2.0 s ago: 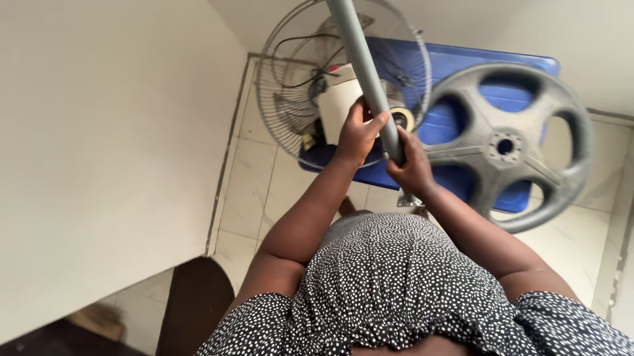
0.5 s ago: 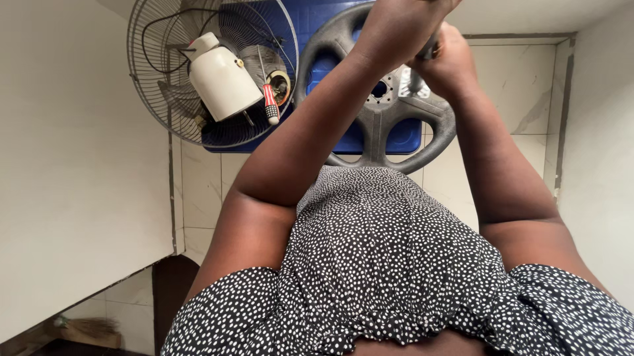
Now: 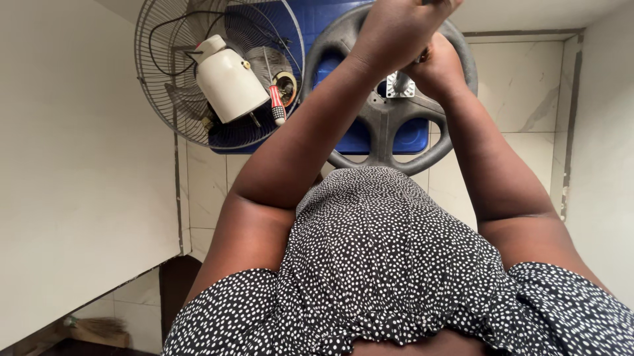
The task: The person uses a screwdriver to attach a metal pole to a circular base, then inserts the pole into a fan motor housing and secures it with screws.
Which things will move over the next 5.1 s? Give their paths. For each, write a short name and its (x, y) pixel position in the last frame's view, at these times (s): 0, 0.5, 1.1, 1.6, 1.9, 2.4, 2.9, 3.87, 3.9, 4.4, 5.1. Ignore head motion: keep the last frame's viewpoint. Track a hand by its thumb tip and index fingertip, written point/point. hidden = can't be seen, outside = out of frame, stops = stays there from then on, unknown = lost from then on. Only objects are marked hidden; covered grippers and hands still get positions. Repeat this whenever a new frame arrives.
grey metal pole: (408, 69) (412, 52) (438, 10) (448, 14) (445, 14) (452, 15) (452, 17) (444, 16) stops
left hand: outside/(446, 11) outside/(441, 8) (449, 19)/outside (447, 31)/outside (447, 30)/outside (453, 28)/outside (451, 34)/(444, 6) (455, 31)/outside (456, 31)/outside (452, 32)/(441, 2) (454, 33)/(443, 7)
right hand: (392, 61)/(406, 38) (384, 55)/(397, 44) (385, 57)/(395, 41) (387, 63)/(395, 46) (387, 60)/(395, 42) (388, 60)/(399, 36) (389, 64)/(394, 40) (394, 67)/(396, 52) (395, 66)/(396, 51) (390, 65)/(397, 41) (391, 65)/(398, 44)

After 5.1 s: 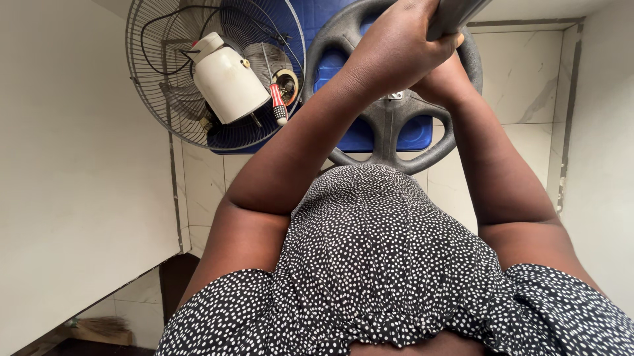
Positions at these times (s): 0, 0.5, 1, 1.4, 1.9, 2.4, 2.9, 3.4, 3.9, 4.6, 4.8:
grey metal pole: (451, 16) (449, 18) (451, 19) (450, 20) (451, 20) outside outside (448, 4) (457, 62) stops
left hand: (459, 38)/(447, 10) (460, 41)/(449, 7) (460, 43)/(452, 6) (460, 44)/(451, 9) (454, 53)/outside (426, 71)/(429, 31) (421, 75)/(417, 43) (413, 81)/(402, 42) (389, 111)/(355, 64) (344, 140)/(318, 114) (317, 141)/(293, 119)
right hand: (392, 67)/(398, 45) (393, 69)/(397, 51) (391, 67)/(398, 49) (392, 69)/(398, 51) (395, 70)/(401, 62) (395, 78)/(397, 59) (393, 78)/(401, 60) (397, 84)/(407, 50) (408, 114)/(460, 53) (344, 139)/(346, 128) (313, 116)/(317, 110)

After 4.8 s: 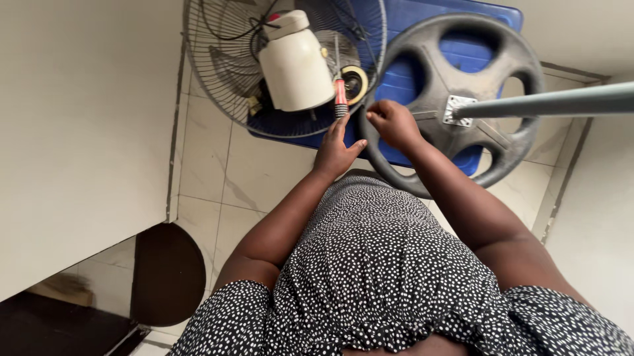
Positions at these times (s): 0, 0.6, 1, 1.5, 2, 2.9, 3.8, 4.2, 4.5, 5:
screwdriver with red and white handle: (340, 87) (332, 77) (333, 89) (313, 104) (304, 105) (308, 105) (435, 155) (434, 168) (434, 169) (439, 169)
small screw: hidden hidden hidden hidden hidden (343, 90) (481, 167) (491, 163) (487, 162) (486, 162)
left hand: (365, 142)/(346, 112) (333, 135)/(321, 111) (342, 127)/(330, 107) (328, 125)/(325, 121) (317, 132)/(315, 127) (326, 126)/(319, 127) (419, 154)/(413, 165) (413, 168)/(403, 172) (414, 168)/(401, 172) (418, 169)/(403, 176)
right hand: (367, 115)/(371, 110) (333, 111)/(351, 82) (340, 131)/(351, 102) (345, 88)/(344, 87) (340, 77)/(342, 76) (341, 89)/(342, 87) (489, 171)/(490, 166) (498, 169)/(494, 154) (500, 164)/(493, 158) (496, 162)/(489, 157)

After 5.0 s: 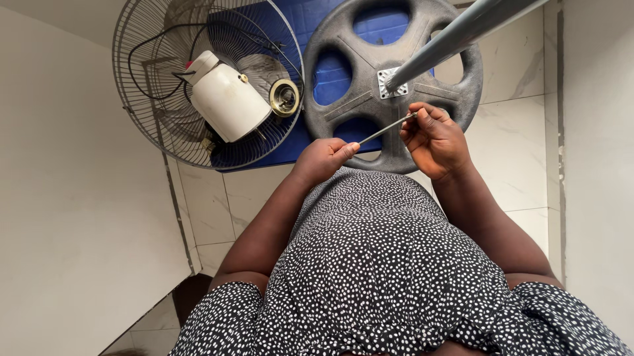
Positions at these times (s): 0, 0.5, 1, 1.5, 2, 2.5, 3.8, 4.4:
grey metal pole: (451, 40) (451, 40) (451, 40) (451, 40) (451, 40) (451, 40) (451, 40) (415, 36)
screwdriver with red and white handle: (365, 140) (363, 140) (361, 137) (360, 141) (358, 142) (351, 140) (436, 142) (454, 119)
small screw: (415, 114) (413, 114) (411, 115) (407, 118) (403, 119) (397, 107) (377, 95) (405, 93)
left hand: (357, 146)/(351, 158) (356, 144)/(346, 156) (353, 143)/(338, 155) (353, 147)/(332, 164) (349, 147)/(329, 165) (341, 146)/(342, 164) (407, 155)/(403, 149) (438, 77)/(406, 2)
right hand: (424, 109)/(415, 107) (424, 110)/(415, 108) (423, 110)/(414, 108) (414, 118)/(409, 112) (408, 119)/(404, 114) (427, 108)/(393, 101) (460, 170)/(461, 154) (470, 143)/(486, 128)

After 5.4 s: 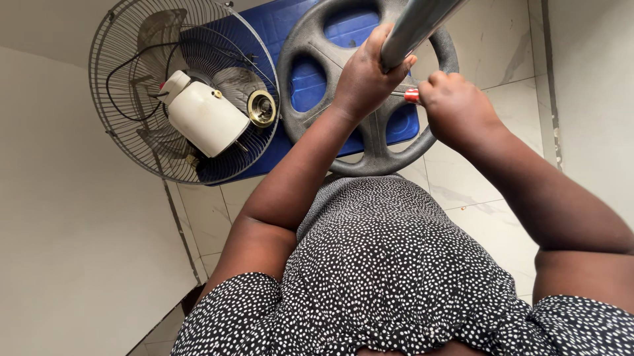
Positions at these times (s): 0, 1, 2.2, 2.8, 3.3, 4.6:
grey metal pole: (408, 32) (417, 15) outside outside outside (409, 1)
screwdriver with red and white handle: (412, 96) (407, 82) (395, 75) (399, 72) hidden (398, 76)
left hand: (415, 61)/(394, 24) (409, 62)/(395, 34) (404, 61)/(397, 56) (407, 63)/(391, 52) (411, 65)/(398, 48) (404, 64)/(392, 47)
right hand: (432, 102)/(429, 96) (392, 85)/(393, 65) (383, 88)/(390, 64) (386, 76)/(396, 56) (390, 67)/(392, 43) (386, 88)/(395, 71)

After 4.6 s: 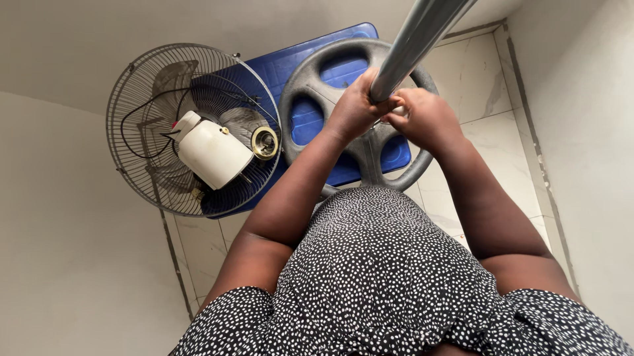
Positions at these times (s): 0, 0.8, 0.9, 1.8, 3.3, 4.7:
grey metal pole: (408, 51) (413, 49) (412, 49) (416, 50) (413, 48) (423, 34)
right hand: (388, 121)/(395, 107) (391, 117)/(393, 98) (393, 110)/(397, 92) (390, 111)/(393, 100) (387, 107)/(399, 99) (385, 108)/(390, 95)

